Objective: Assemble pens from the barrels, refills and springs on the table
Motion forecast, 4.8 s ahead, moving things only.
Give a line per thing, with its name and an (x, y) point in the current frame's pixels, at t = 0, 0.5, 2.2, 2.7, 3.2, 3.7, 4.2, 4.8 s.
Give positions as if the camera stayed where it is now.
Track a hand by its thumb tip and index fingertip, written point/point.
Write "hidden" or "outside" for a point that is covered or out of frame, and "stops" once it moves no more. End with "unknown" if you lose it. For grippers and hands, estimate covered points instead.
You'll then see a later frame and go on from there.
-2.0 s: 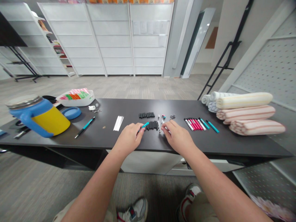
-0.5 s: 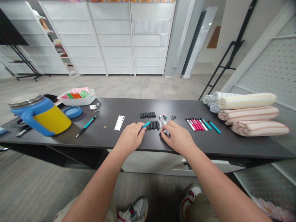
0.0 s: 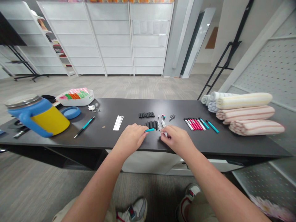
teal pen barrel: (150, 130) (155, 134) (104, 115) (111, 123) (110, 124) (111, 124) (141, 132) (152, 130)
white pen refill: hidden hidden hidden hidden hidden (116, 120) (149, 124) (164, 128)
left hand: (147, 134)/(148, 132) (151, 138)/(153, 132) (111, 115)/(111, 116) (114, 124)/(112, 128) (111, 127)/(110, 129) (113, 126)/(112, 128) (142, 133)/(143, 132) (152, 132)/(153, 136)
right hand: (164, 133)/(162, 135) (162, 133)/(161, 135) (161, 135)/(156, 132) (161, 135)/(156, 133) (161, 135)/(157, 133) (161, 136)/(157, 134) (161, 136)/(152, 126) (168, 129)/(162, 121)

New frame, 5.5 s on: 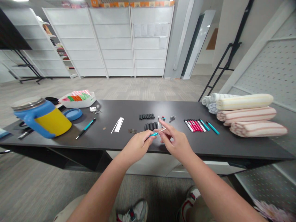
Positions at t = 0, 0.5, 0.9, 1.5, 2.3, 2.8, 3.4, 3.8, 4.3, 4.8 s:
teal pen barrel: (154, 135) (154, 134) (154, 134) (154, 135) (146, 128) (144, 127) (145, 127) (133, 125) stops
white pen refill: (161, 131) (160, 131) (160, 132) (161, 132) (145, 118) (143, 118) (145, 117) (128, 112) stops
left hand: (155, 137)/(153, 143) (154, 136)/(153, 142) (154, 137)/(152, 142) (155, 138)/(154, 144) (149, 131)/(151, 133) (147, 128)/(151, 131) (148, 128)/(151, 130) (133, 121)/(137, 123) stops
right hand: (161, 134)/(158, 122) (161, 130)/(160, 130) (161, 130)/(160, 132) (161, 132)/(159, 132) (162, 129)/(160, 128) (172, 124)/(166, 118) (172, 122)/(171, 121) (171, 122)/(171, 120) (148, 135)/(146, 123) (144, 133)/(142, 125)

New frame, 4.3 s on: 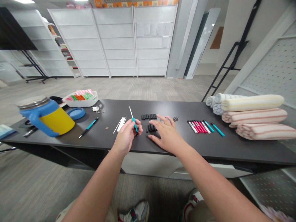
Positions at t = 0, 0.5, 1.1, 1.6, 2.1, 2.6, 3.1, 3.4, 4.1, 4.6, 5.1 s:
teal pen barrel: (136, 126) (136, 127) (135, 125) (111, 117) (124, 128) (127, 129) (135, 130) (146, 135) (146, 138) stops
white pen refill: (131, 113) (132, 113) (132, 113) (108, 108) (132, 122) (134, 123) (142, 123) (154, 131) (156, 132) stops
left hand: (136, 122)/(139, 123) (136, 123)/(139, 124) (136, 122)/(139, 124) (117, 118)/(115, 123) (131, 132)/(131, 129) (132, 132)/(132, 130) (142, 132)/(141, 130) (155, 138)/(155, 134) (153, 136)/(155, 139) (153, 137)/(153, 141) (153, 137)/(152, 141)
right hand: (150, 135)/(149, 124) (146, 133)/(145, 125) (208, 107)/(196, 112) (192, 116)/(186, 120) (185, 120)/(183, 124) (184, 120)/(183, 124) unknown

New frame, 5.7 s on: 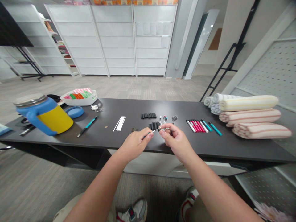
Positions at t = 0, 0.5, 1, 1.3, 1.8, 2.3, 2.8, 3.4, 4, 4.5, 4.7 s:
teal pen barrel: (145, 136) (143, 127) (146, 136) (146, 136) (146, 136) (146, 136) (149, 136) (150, 138) (151, 138) stops
white pen refill: (154, 131) (148, 121) (155, 132) (156, 132) (156, 132) (155, 133) hidden hidden hidden hidden hidden
black pen front tube: (164, 129) (168, 128) (172, 124) (169, 126) (169, 127) (165, 129) (158, 133) (159, 137) (160, 138) (161, 139) (158, 139)
left hand: (152, 134)/(152, 139) (146, 128)/(148, 134) (153, 136)/(152, 140) (154, 136)/(153, 140) (153, 136)/(153, 140) (154, 137)/(154, 140) (153, 137)/(155, 140) (154, 140)/(157, 138) stops
right hand: (161, 130)/(160, 129) (173, 123)/(171, 124) (178, 122)/(175, 122) (174, 124)/(171, 124) (175, 124)/(172, 124) (171, 127)/(168, 126) (163, 135)/(162, 132) (162, 139)/(160, 137) (160, 141)/(163, 143) (160, 142)/(161, 140) (161, 141)/(162, 143)

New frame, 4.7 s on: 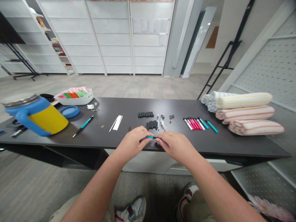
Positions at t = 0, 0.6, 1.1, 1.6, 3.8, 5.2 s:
teal pen barrel: (149, 137) (150, 136) (152, 137) (151, 137) (117, 118) (146, 130)
black pen front tube: (155, 138) (155, 136) (155, 137) (155, 137) (118, 110) (149, 125)
left hand: (151, 139)/(154, 137) (151, 138)/(154, 136) (151, 138)/(154, 136) (152, 139)/(153, 137) (122, 115)/(122, 117) (161, 136)/(158, 125)
right hand: (158, 140)/(159, 142) (157, 139)/(161, 142) (157, 139)/(160, 142) (157, 139)/(161, 143) (172, 123)/(171, 122) (167, 125)/(160, 128)

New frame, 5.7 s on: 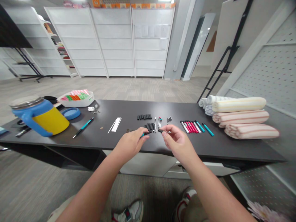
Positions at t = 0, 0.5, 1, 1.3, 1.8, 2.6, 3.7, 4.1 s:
teal pen barrel: (142, 135) hidden hidden hidden hidden (146, 142) stops
black rubber grip sleeve: (162, 131) (162, 134) (157, 138) (155, 140) (155, 138) (153, 142) (151, 141) (150, 141)
silver pen tip: hidden hidden hidden hidden (163, 137) (159, 141) (157, 142) (155, 142)
left hand: (147, 137)/(148, 133) (148, 139)/(148, 137) (149, 142)/(150, 139) (150, 144)/(150, 142) (150, 142)/(150, 140) stops
right hand: (162, 132)/(160, 131) (163, 137)/(160, 135) (160, 141)/(157, 138) (156, 142)/(153, 141) (164, 140)/(165, 137) (159, 144)/(162, 138) (156, 144)/(159, 139) (155, 144)/(158, 140)

